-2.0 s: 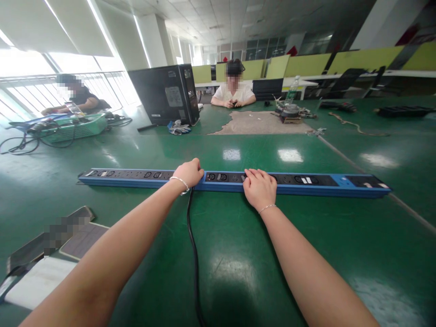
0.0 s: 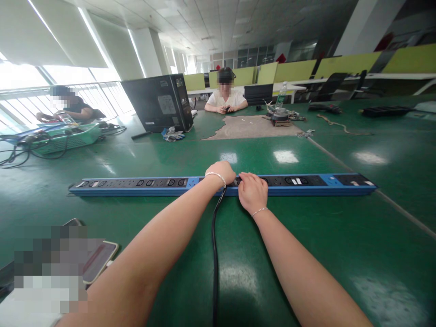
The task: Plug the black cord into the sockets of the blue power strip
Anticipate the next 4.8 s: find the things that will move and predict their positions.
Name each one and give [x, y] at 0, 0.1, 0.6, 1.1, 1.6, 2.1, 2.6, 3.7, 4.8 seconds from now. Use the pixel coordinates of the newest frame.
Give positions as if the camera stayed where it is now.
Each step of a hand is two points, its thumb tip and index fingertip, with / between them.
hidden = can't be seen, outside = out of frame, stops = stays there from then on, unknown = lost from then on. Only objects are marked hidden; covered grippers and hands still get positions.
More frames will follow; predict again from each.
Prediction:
black power cord with plug: [214, 238] [215, 239] [217, 239] [218, 242] [219, 239] [222, 239] [228, 244] [276, 240] [314, 258]
left hand: [231, 174]/[228, 171] [232, 173]/[228, 171] [229, 175]/[227, 172] [230, 177]/[229, 174] [229, 175]/[227, 178] [213, 191]/[207, 176] [215, 191]/[208, 175] [215, 188]/[210, 176] unknown
right hand: [243, 181]/[238, 175] [243, 181]/[238, 176] [242, 182]/[238, 175] [243, 182]/[238, 176] [232, 184]/[230, 174] [226, 182]/[227, 176] [228, 181]/[227, 176] [267, 160]/[268, 153] [280, 176]/[290, 177]

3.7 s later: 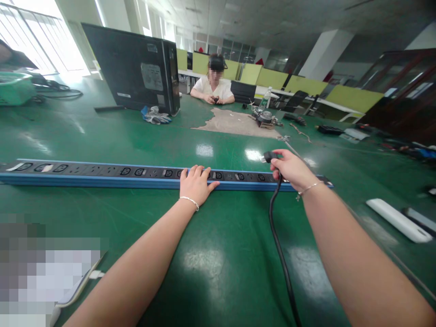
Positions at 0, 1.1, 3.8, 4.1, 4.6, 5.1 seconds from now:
black power cord with plug: [273, 229] [296, 241] [328, 242] [326, 244] [325, 246] [349, 245]
right hand: [272, 159]/[270, 152] [274, 174]/[280, 175] [301, 174]/[306, 176] [300, 177]/[307, 177] [300, 176]/[306, 177] [329, 164]/[332, 168]

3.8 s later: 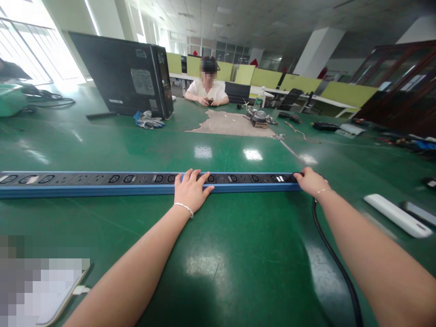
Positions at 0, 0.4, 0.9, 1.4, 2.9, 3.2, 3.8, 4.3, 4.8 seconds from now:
black power cord with plug: [326, 242] [324, 244] [323, 245] [346, 244] [337, 249] [334, 250] [338, 239] [335, 245] [333, 245]
right hand: [295, 173]/[301, 174] [295, 175]/[302, 176] [295, 175]/[301, 176] [322, 161]/[326, 165] [305, 174]/[306, 175] [306, 175]/[306, 175] [314, 166]/[315, 168] [302, 171]/[300, 172] [299, 172]/[297, 172]

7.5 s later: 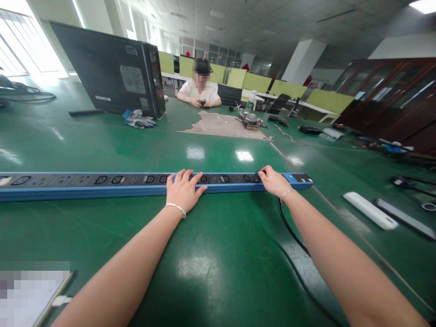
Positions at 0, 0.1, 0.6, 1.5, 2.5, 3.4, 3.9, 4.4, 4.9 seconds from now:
black power cord with plug: [294, 236] [295, 236] [286, 238] [286, 238] [253, 245] [238, 243] [234, 242] stops
left hand: [205, 186]/[202, 174] [206, 186]/[202, 174] [205, 186]/[202, 175] [206, 186]/[202, 174] [206, 186]/[201, 174] [206, 186]/[201, 174] [206, 186]/[201, 175] [220, 178]/[214, 172] [219, 176]/[217, 175]
right hand: [259, 172]/[260, 173] [259, 172]/[260, 173] [257, 175]/[260, 175] [257, 175]/[260, 175] [220, 171]/[222, 174] [215, 172]/[217, 172] [214, 174]/[214, 173] [230, 179]/[227, 174] [230, 182]/[227, 175]

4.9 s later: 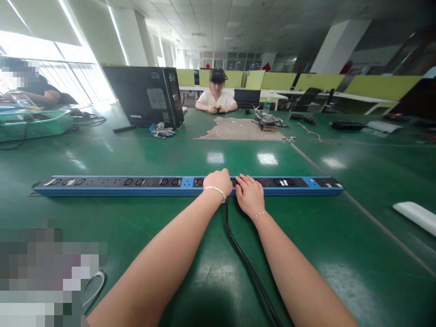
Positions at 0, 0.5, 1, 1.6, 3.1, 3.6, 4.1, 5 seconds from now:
black power cord with plug: [238, 249] [241, 240] [180, 244] [184, 246] [181, 240] [146, 257] stops
left hand: [226, 180]/[226, 179] [225, 157]/[222, 153] [182, 178]/[181, 178] [188, 177]/[185, 178] [170, 159]/[166, 156] [147, 176]/[145, 175] [149, 177]/[146, 175] [153, 180]/[150, 178]
right hand: [238, 186]/[236, 179] [238, 186]/[236, 178] [238, 185]/[236, 178] [238, 185]/[236, 178] [227, 190]/[224, 181] [227, 190]/[224, 181] unknown

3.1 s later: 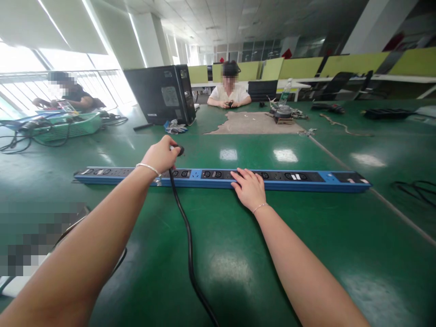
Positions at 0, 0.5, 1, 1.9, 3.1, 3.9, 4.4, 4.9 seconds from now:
black power cord with plug: [188, 227] [158, 240] [158, 240] [159, 238] [174, 236] [183, 236] stops
left hand: [178, 152]/[175, 150] [159, 168]/[157, 168] [160, 169]/[159, 168] [165, 172]/[162, 171] [184, 168]/[181, 168] [196, 170]/[194, 170] stops

